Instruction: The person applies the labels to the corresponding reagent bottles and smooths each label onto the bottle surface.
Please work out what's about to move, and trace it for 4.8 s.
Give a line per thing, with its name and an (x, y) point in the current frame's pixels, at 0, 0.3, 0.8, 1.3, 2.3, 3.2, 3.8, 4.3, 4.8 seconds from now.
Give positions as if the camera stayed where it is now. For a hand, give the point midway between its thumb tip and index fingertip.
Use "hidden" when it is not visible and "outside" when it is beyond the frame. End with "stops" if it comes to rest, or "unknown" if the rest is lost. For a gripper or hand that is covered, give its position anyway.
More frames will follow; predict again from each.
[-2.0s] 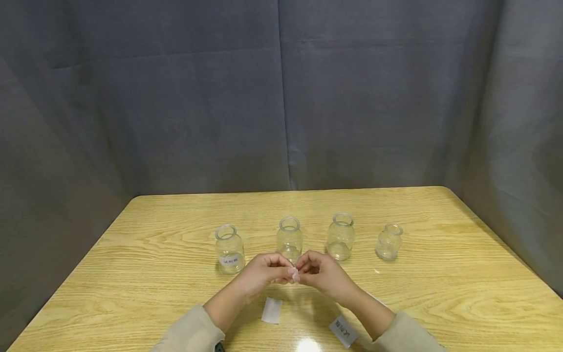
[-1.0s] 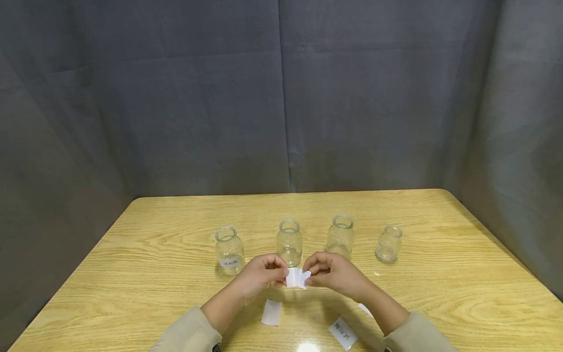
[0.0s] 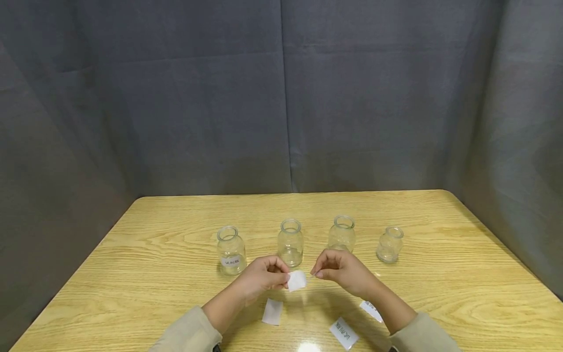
white printed label: (312, 274) (316, 275) (310, 281) (307, 279) (296, 263) (293, 257) stops
blank label backing paper: (296, 281) (298, 283) (297, 309) stops
left hand: (291, 270) (292, 273) (295, 280) (298, 272) (288, 259) (287, 253) stops
right hand: (314, 268) (318, 264) (311, 267) (308, 265) (302, 254) (301, 248) stops

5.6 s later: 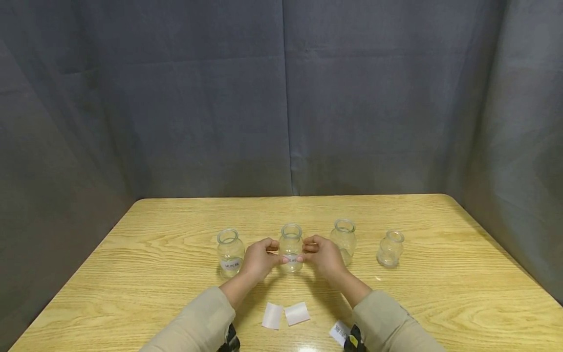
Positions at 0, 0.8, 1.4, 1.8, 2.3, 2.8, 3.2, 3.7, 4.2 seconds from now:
white printed label: (340, 332) (340, 332) (340, 332) (340, 332) (340, 332) (340, 332) (342, 334) (344, 336) (341, 319)
left hand: (285, 248) (285, 248) (284, 255) (289, 263) (302, 274) (312, 287) (317, 295) (319, 299) (325, 296)
right hand: (300, 245) (301, 247) (309, 249) (314, 257) (322, 274) (329, 298) (335, 314) (339, 321) (339, 302)

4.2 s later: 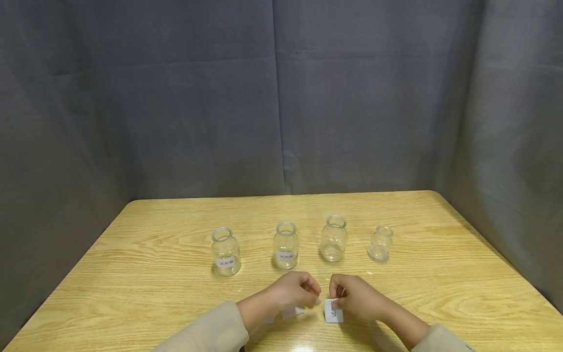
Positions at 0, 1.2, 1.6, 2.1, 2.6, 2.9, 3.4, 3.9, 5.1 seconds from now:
white printed label: (333, 311) (325, 283) (325, 277) (328, 276) (329, 277) (329, 279) (329, 277) stops
left hand: (319, 290) (319, 269) (319, 270) (318, 266) (318, 270) (318, 270) (318, 269) (318, 268) (324, 268)
right hand: (331, 295) (328, 268) (327, 264) (328, 265) (328, 265) (329, 266) (329, 265) (329, 263) (323, 271)

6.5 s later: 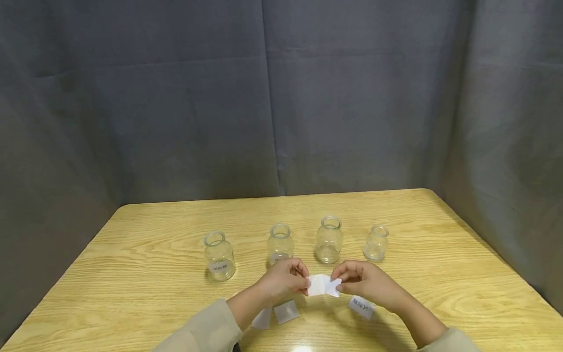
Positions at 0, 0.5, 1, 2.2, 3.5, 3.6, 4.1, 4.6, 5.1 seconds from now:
white printed label: (333, 286) (346, 278) (348, 273) (338, 261) (334, 251) (335, 251) (334, 253) (335, 256) (336, 257)
blank label backing paper: (316, 285) (315, 291) (313, 307) stops
left hand: (310, 275) (309, 283) (313, 288) (328, 255) (324, 247) stops
right hand: (333, 278) (343, 272) (347, 267) (341, 255) (338, 246) stops

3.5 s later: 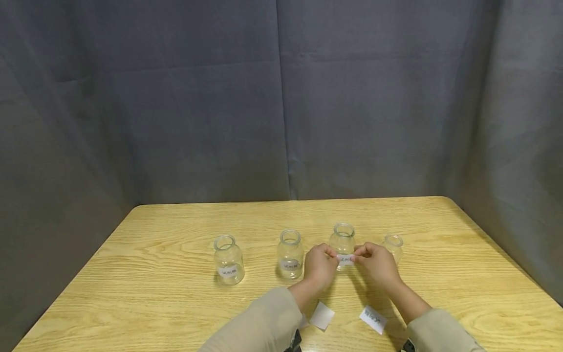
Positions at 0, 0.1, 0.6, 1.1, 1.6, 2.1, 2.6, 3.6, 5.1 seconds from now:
white printed label: (373, 319) (373, 319) (373, 319) (373, 319) (373, 319) (373, 319) (373, 319) (372, 321) (365, 284)
left hand: (335, 254) (335, 254) (335, 255) (337, 251) (336, 254) (336, 254) (334, 255) (343, 288) (357, 279)
right hand: (350, 253) (350, 254) (352, 248) (350, 249) (350, 252) (350, 252) (356, 254) (368, 308) (366, 269)

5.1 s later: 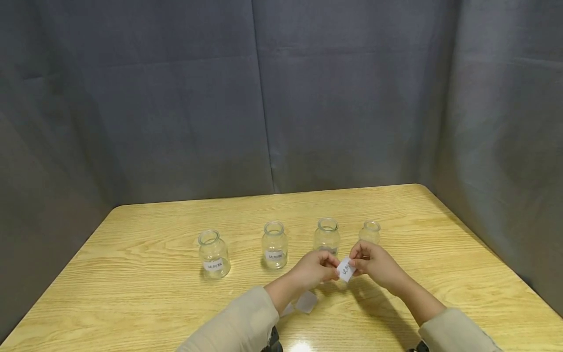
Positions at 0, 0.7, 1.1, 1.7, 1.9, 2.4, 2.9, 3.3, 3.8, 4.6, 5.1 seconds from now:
left hand: (338, 265) (338, 254) (337, 253) (338, 258) (339, 260) (339, 260) (339, 258) (337, 258) (341, 259) (338, 260) (335, 264)
right hand: (347, 255) (346, 253) (349, 254) (345, 257) (347, 259) (345, 258) (346, 256) (352, 255) (345, 263) (345, 262) (349, 269)

